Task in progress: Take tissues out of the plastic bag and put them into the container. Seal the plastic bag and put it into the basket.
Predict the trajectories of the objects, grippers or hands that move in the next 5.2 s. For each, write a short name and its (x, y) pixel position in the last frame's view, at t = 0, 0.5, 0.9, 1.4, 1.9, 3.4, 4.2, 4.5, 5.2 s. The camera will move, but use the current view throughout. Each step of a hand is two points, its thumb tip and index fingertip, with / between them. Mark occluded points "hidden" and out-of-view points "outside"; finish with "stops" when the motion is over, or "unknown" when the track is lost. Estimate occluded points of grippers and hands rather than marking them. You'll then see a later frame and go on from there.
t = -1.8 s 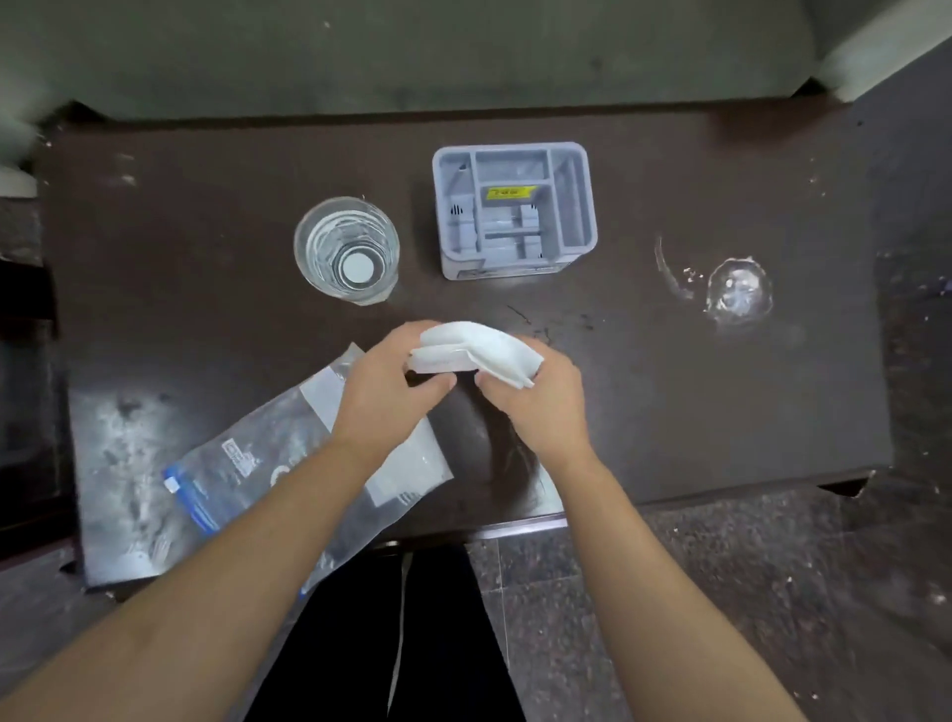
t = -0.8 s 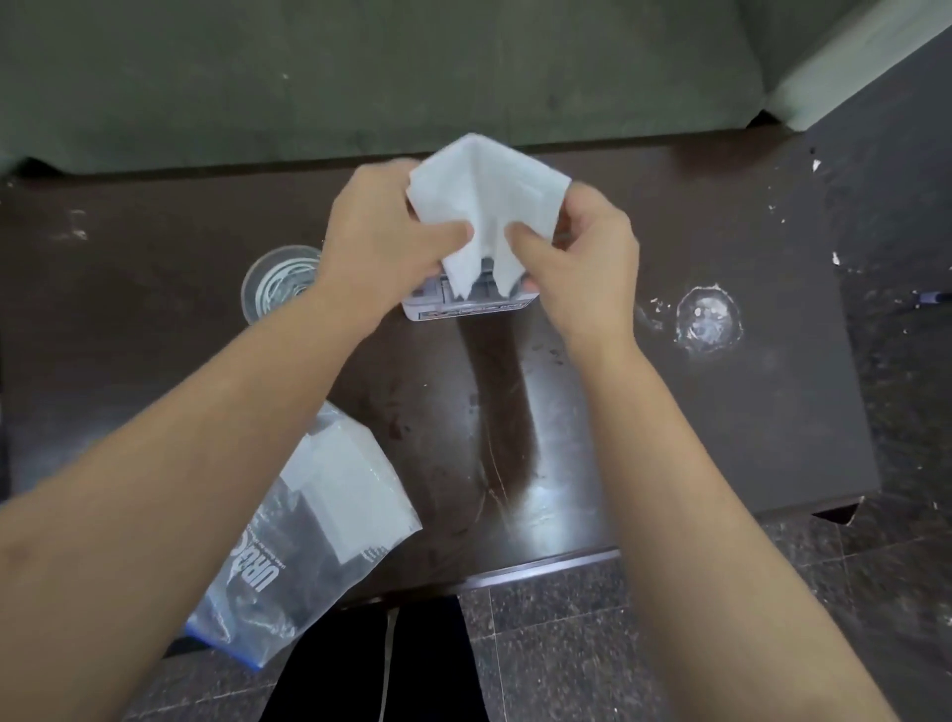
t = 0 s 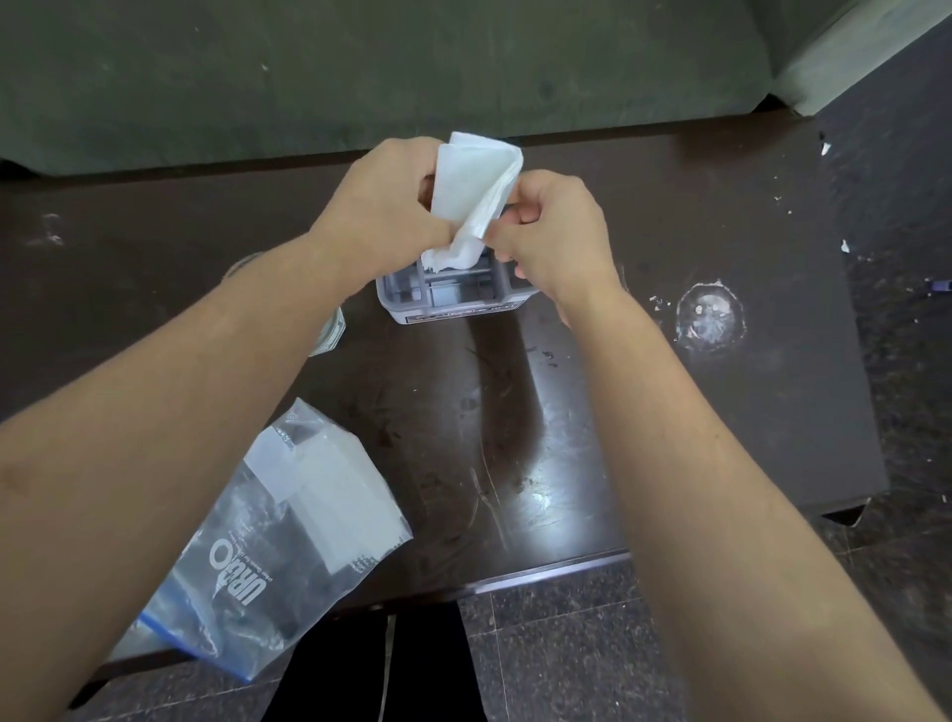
folded white tissues: (470, 193) (447, 239) stops
clear zip bag with blue seal: (275, 536) (275, 536) (275, 536) (252, 546) (207, 569) hidden hidden hidden hidden
left hand: (451, 238)/(459, 199) (399, 254)/(416, 197) (321, 394)/(331, 345) (177, 579)/(109, 571) (131, 556)/(77, 551) unknown
right hand: (478, 225)/(483, 204) (493, 251)/(493, 188) (471, 351)/(463, 311) (353, 513)/(370, 464) (255, 527)/(258, 460) unknown

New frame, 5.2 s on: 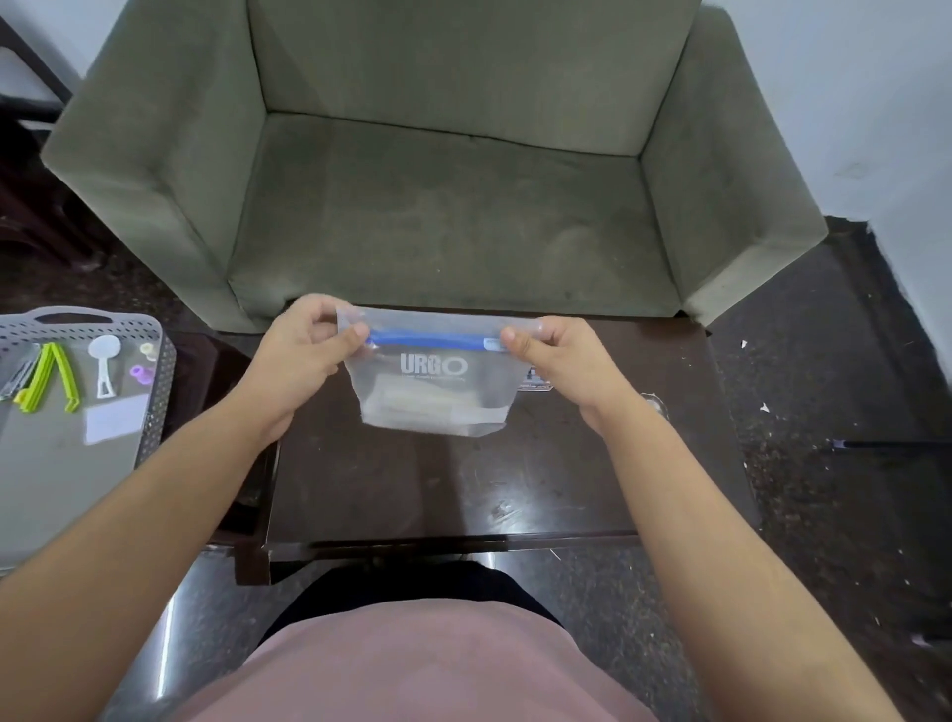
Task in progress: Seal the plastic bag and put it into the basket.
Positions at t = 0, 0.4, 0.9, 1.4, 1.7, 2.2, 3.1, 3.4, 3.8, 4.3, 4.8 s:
clear zip bag with blue seal: (436, 374) (431, 396) (429, 397) (444, 424) (449, 400) (449, 396) (385, 415) (302, 430) (159, 431) (16, 498) (21, 491)
left hand: (363, 324)/(361, 307) (375, 362)/(372, 329) (362, 351)/(362, 353) (375, 361)/(376, 345) (374, 403)/(388, 394) (401, 404)/(404, 389) (323, 432)/(311, 401) (220, 466)/(229, 408) (46, 474)/(64, 426) outside outside
right hand: (500, 333)/(500, 351) (501, 360)/(497, 328) (501, 352)/(498, 365) (517, 362)/(510, 353) (519, 385)/(516, 384) (508, 412)/(523, 403) (433, 449)/(446, 427) (340, 472)/(349, 442) (186, 480)/(216, 446) (86, 500)/(100, 467) (81, 512)/(83, 502)

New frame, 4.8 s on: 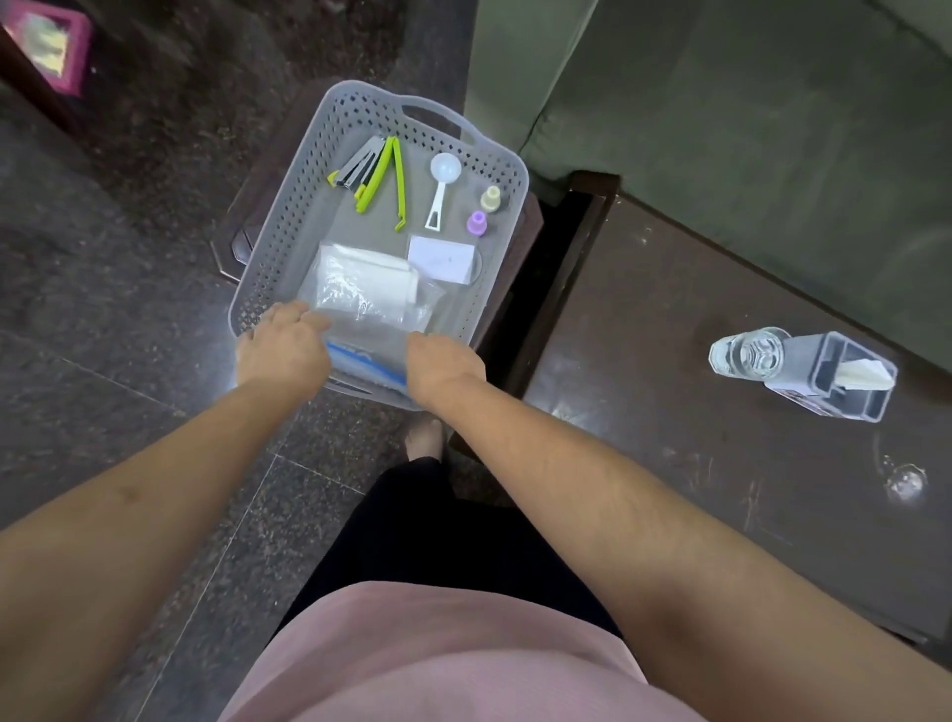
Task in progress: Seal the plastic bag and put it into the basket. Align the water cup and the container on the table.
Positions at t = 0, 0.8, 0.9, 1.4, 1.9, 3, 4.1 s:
clear zip bag with blue seal: (366, 313) (389, 322) (389, 322) hidden hidden hidden hidden
glass of water: (750, 354) (750, 354) (750, 354) (753, 350) (731, 341) (716, 388) (738, 390)
grey-blue compartment container: (835, 377) (835, 377) (835, 377) (844, 377) (826, 370) (802, 438) (811, 428)
left hand: (306, 342)/(324, 318) (610, 400)/(624, 375) (664, 421)/(675, 391) (775, 406)/(773, 333) (761, 387)/(770, 325) (745, 431)/(756, 372) (765, 435)/(778, 377)
right hand: (431, 370)/(421, 353) (670, 428)/(651, 406) (726, 448)/(711, 425) (850, 408)/(840, 419) (830, 407)/(822, 402) (809, 470)/(807, 473) (815, 463)/(815, 463)

